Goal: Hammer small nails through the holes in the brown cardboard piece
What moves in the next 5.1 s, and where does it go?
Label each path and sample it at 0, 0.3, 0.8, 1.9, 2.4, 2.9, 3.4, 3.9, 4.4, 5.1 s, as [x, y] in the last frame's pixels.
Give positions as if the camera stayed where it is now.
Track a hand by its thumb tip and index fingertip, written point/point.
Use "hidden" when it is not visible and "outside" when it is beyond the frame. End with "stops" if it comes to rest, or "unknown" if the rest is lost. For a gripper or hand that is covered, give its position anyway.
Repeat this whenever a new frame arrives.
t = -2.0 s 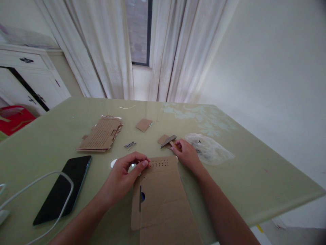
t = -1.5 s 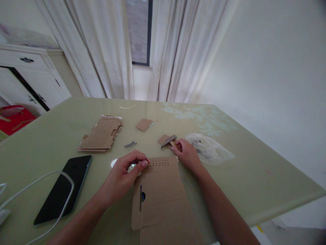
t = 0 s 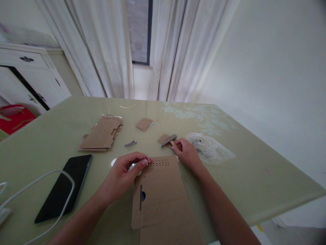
wooden-handled hammer: [173, 143] [173, 143] [178, 143] [162, 156] [168, 151] [167, 152] [185, 139] [183, 141] stops
small metal nail: hidden hidden hidden hidden hidden hidden hidden hidden [128, 145] [148, 161]
left hand: [148, 159]/[150, 162] [147, 161]/[149, 164] [149, 160]/[151, 163] [151, 163]/[153, 169] [150, 165]/[154, 168] [155, 175]/[156, 153] [140, 148]/[145, 144] [133, 149]/[134, 147] [129, 148]/[129, 150] [147, 160]/[147, 161]
right hand: [173, 147]/[176, 146] [173, 147]/[176, 146] [178, 145]/[179, 146] [165, 155]/[168, 166] [168, 153]/[169, 163] [167, 158]/[167, 165] [181, 132]/[177, 136] [181, 135]/[177, 137] stops

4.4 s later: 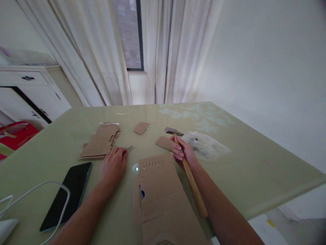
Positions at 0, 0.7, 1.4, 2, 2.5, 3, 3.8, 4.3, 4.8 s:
wooden-handled hammer: [177, 142] [176, 142] [175, 142] [177, 142] [158, 157] [160, 150] [160, 160] [165, 149] [180, 140]
small metal nail: [126, 150] [144, 163] [145, 164] [149, 163] [150, 164] [151, 164] [148, 166] stops
left hand: [127, 152]/[127, 154] [142, 162]/[143, 163] [142, 163]/[144, 164] [146, 163]/[148, 163] [147, 162]/[150, 165] [148, 164]/[151, 165] [152, 170]/[153, 160] [152, 170]/[153, 159] [130, 150]/[132, 149]
right hand: [175, 136]/[171, 138] [173, 136]/[170, 138] [173, 136]/[169, 139] [175, 138]/[169, 143] [157, 160]/[165, 170] [156, 155]/[163, 168] [158, 163]/[163, 172] [162, 151]/[167, 163] [178, 135]/[172, 138]

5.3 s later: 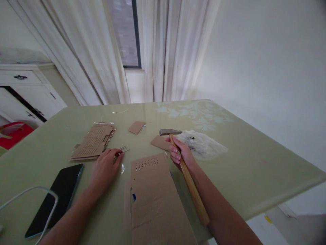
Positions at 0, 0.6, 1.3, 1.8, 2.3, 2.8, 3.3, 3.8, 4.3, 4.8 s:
wooden-handled hammer: [173, 142] [171, 143] [170, 144] [170, 144] [169, 145] [169, 145] [169, 145] [171, 145] [149, 162] [150, 156]
small metal nail: hidden [123, 151] [131, 156] [141, 163] [141, 163] [141, 163] [142, 163] [145, 164] stops
left hand: [122, 154]/[121, 155] [122, 154]/[122, 156] [132, 156]/[130, 156] [139, 161]/[139, 163] [139, 161]/[140, 163] [139, 162]/[140, 163] [139, 162]/[141, 163] [142, 163]/[144, 163] [144, 163]/[146, 163] [144, 164]/[147, 165]
right hand: [171, 136]/[165, 139] [168, 135]/[163, 140] [167, 138]/[162, 142] [167, 138]/[162, 142] [166, 138]/[162, 143] [166, 138]/[162, 142] [166, 138]/[161, 143] [169, 143]/[163, 144] [148, 161]/[159, 183] [147, 162]/[158, 182]

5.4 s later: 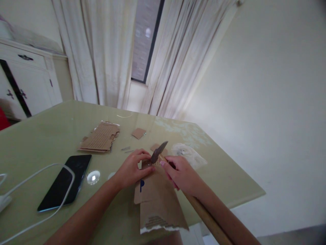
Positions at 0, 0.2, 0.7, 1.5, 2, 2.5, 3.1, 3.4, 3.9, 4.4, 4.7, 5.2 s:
wooden-handled hammer: [163, 159] [168, 153] [174, 144] [169, 150] [163, 154] [162, 154] [162, 154] [168, 148] [172, 150] [167, 155] [167, 156] [166, 160]
small metal nail: hidden hidden hidden [127, 153] [139, 151] [149, 162] [150, 162] [150, 162] [153, 163] stops
left hand: [154, 167]/[154, 163] [156, 172]/[154, 161] [155, 167]/[153, 159] [131, 154]/[129, 157] [141, 149]/[138, 149] [147, 160]/[147, 161] [149, 161]/[150, 162] [149, 161]/[150, 162] [152, 162]/[153, 162] [153, 164]/[153, 166] [153, 164]/[154, 166] [157, 172]/[154, 163]
right hand: [161, 161]/[167, 173] [165, 156]/[170, 169] [172, 142]/[168, 146] [167, 146]/[164, 148] [161, 148]/[156, 151] [160, 148]/[155, 151] [161, 148]/[155, 151] [170, 145]/[162, 146] [171, 152]/[176, 162] [169, 156]/[171, 164] [167, 158]/[171, 167] [165, 161]/[167, 169]

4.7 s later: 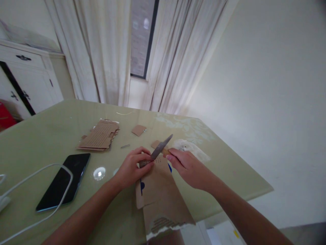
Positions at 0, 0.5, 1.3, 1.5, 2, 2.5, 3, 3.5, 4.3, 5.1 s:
wooden-handled hammer: [167, 153] [165, 157] [171, 144] [170, 146] [168, 147] [168, 148] stops
large brown cardboard piece with holes: [161, 193] [161, 193] [159, 186] stops
small metal nail: hidden hidden hidden hidden [125, 150] [125, 144] [152, 161] [152, 162] [154, 161] [155, 161]
left hand: [152, 162]/[154, 164] [157, 169]/[154, 161] [123, 148]/[123, 144] [124, 149]/[124, 151] [124, 150]/[122, 152] [125, 146]/[125, 146] [149, 160]/[151, 161] [150, 161]/[152, 161] [152, 160]/[151, 162] [154, 162]/[154, 164]
right hand: [167, 156]/[171, 165] [165, 159]/[167, 167] [170, 139]/[167, 144] [169, 141]/[165, 145] [166, 141]/[162, 144] [165, 142]/[161, 144] stops

